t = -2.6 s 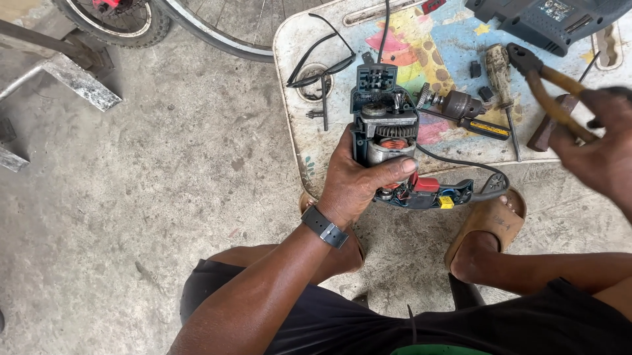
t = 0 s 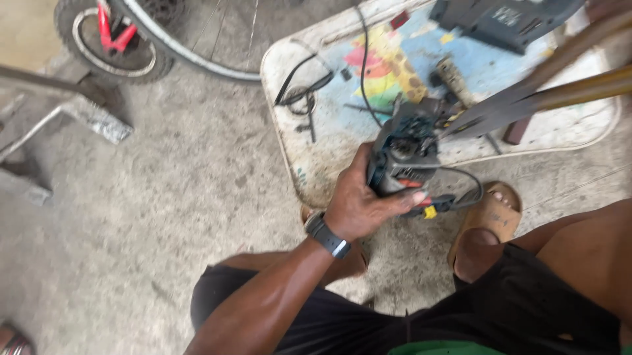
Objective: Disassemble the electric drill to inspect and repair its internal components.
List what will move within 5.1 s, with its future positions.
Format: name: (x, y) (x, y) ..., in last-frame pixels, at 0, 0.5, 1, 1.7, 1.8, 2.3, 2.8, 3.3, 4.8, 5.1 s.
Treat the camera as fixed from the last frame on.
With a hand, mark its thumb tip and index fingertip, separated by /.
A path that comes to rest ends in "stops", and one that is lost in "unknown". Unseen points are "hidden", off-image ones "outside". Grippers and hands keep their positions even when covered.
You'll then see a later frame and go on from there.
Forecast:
opened electric drill with exposed motor: (407, 163) (418, 167) (416, 177) (412, 173) (416, 167) (415, 164) (408, 161) (391, 170) (380, 153) (377, 145)
yellow-handled pliers: hidden hidden (525, 113) (523, 109) (584, 79) (591, 71) (559, 75) (581, 74) (510, 72) (501, 72)
left hand: (425, 193)/(396, 147) (430, 193)/(409, 146) (426, 200)/(404, 158) (426, 195)/(403, 154) (426, 193)/(403, 150) (426, 193)/(405, 148) (420, 188)/(401, 147) (394, 169)/(391, 148) (367, 136)/(377, 126) (357, 127)/(366, 118)

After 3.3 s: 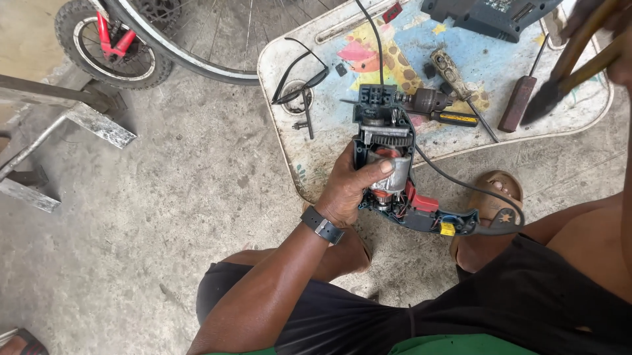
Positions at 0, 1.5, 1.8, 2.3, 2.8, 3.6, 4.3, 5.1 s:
opened electric drill with exposed motor: (387, 168) (376, 151) (373, 144) (388, 145) (410, 135) (382, 158) (394, 164) (391, 150)
yellow-handled pliers: (571, 67) (500, 67) (506, 59) stops
left hand: (390, 166)/(387, 146) (362, 135)/(372, 125) (352, 127)/(360, 118) (358, 143)/(360, 126) (376, 173)/(365, 123) (351, 125)/(377, 108) (360, 128)/(389, 121) (359, 115)/(388, 110)
right hand: (615, 51)/(578, 37) (459, 110)/(447, 64) (445, 206)/(420, 149) (451, 207)/(422, 156) (441, 199)/(435, 173) (433, 194)/(438, 127) (417, 187)/(421, 116) (402, 182)/(397, 125)

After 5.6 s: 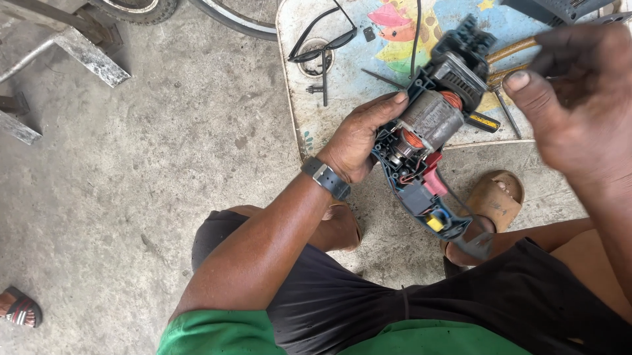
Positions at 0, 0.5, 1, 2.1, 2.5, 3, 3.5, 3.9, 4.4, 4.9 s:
opened electric drill with exposed motor: (430, 123) (464, 94) (491, 116) (490, 111) (470, 110) (460, 109) (454, 108) (457, 109) (468, 112) (458, 114)
left hand: (406, 100)/(414, 97) (376, 59)/(398, 65) (441, 116)/(439, 85) (411, 90)/(441, 97) (420, 94)/(429, 95) (416, 93)/(422, 95) (418, 89)/(424, 94) (416, 92)/(426, 95) (418, 92)/(423, 83) (414, 84)/(415, 84)
right hand: (496, 87)/(523, 47) (545, 60)/(576, 49) (560, 108)/(592, 70) (558, 101)/(592, 57) (567, 99)/(556, 96) (564, 107)/(562, 99) (558, 119)/(559, 95) (550, 138)/(571, 97) (537, 147)/(571, 89) (547, 86)/(530, 99)

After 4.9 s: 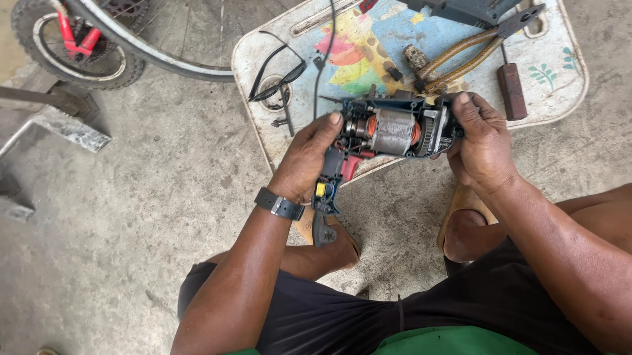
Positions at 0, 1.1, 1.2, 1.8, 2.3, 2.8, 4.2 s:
opened electric drill with exposed motor: (391, 132) (374, 154) (374, 154) (374, 143) (369, 138) stops
left hand: (338, 116)/(349, 110) (351, 157)/(355, 143) (361, 151)/(359, 143) (392, 148)/(357, 128) (377, 131)/(372, 121) (378, 132)/(356, 123) (401, 146)/(367, 123)
right hand: (461, 96)/(454, 106) (450, 147)/(437, 130) (445, 165)/(449, 129) (439, 186)/(450, 139) (515, 97)/(531, 77) (516, 90)/(530, 68) unknown

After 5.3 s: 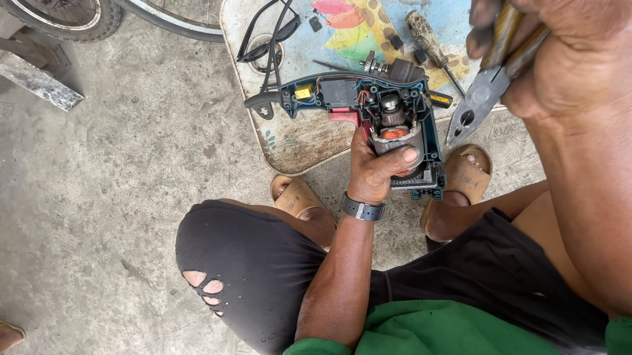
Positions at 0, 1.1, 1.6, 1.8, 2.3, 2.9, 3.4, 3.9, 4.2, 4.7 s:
opened electric drill with exposed motor: (393, 133) (396, 140) (393, 129) (387, 138) (389, 131) (375, 122) (380, 118) (396, 118) (400, 118) (392, 106)
yellow-handled pliers: (502, 64) (480, 78) (480, 85) (555, 88) (532, 76) (499, 39) (495, 26) stops
left hand: (415, 152)/(407, 117) (426, 153)/(412, 125) (410, 149)/(394, 121) (413, 149)/(400, 129) (406, 144)/(390, 116) (376, 121)/(372, 105) (379, 119)/(368, 101) (405, 131)/(389, 105) (408, 129)/(393, 106) (380, 100)/(375, 93)
right hand: outside (494, 52)/(488, 63) (521, 40)/(534, 41) (537, 92)/(553, 48) (532, 70)/(540, 68) (453, 59)/(452, 5) (440, 49)/(450, 17) (415, 150)/(418, 95) (417, 146)/(420, 97) (467, 120)/(479, 113)

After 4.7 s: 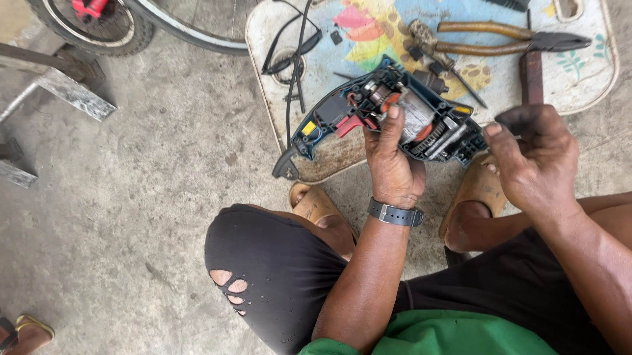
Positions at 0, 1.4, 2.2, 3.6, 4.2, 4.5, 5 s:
opened electric drill with exposed motor: (407, 116) (465, 86) (444, 91) (433, 97) (430, 98) (427, 101) (420, 98)
left hand: (395, 111)/(390, 104) (396, 67)/(395, 69) (392, 86)/(395, 89) (412, 106)/(391, 96) (410, 110)/(400, 97) (409, 113)/(399, 99) (399, 111)/(392, 99)
right hand: (484, 129)/(496, 123) (516, 80)/(528, 77) (483, 103)/(513, 69) (477, 104)/(532, 45) (482, 118)/(527, 62) (480, 117)/(511, 79) (473, 121)/(521, 61)

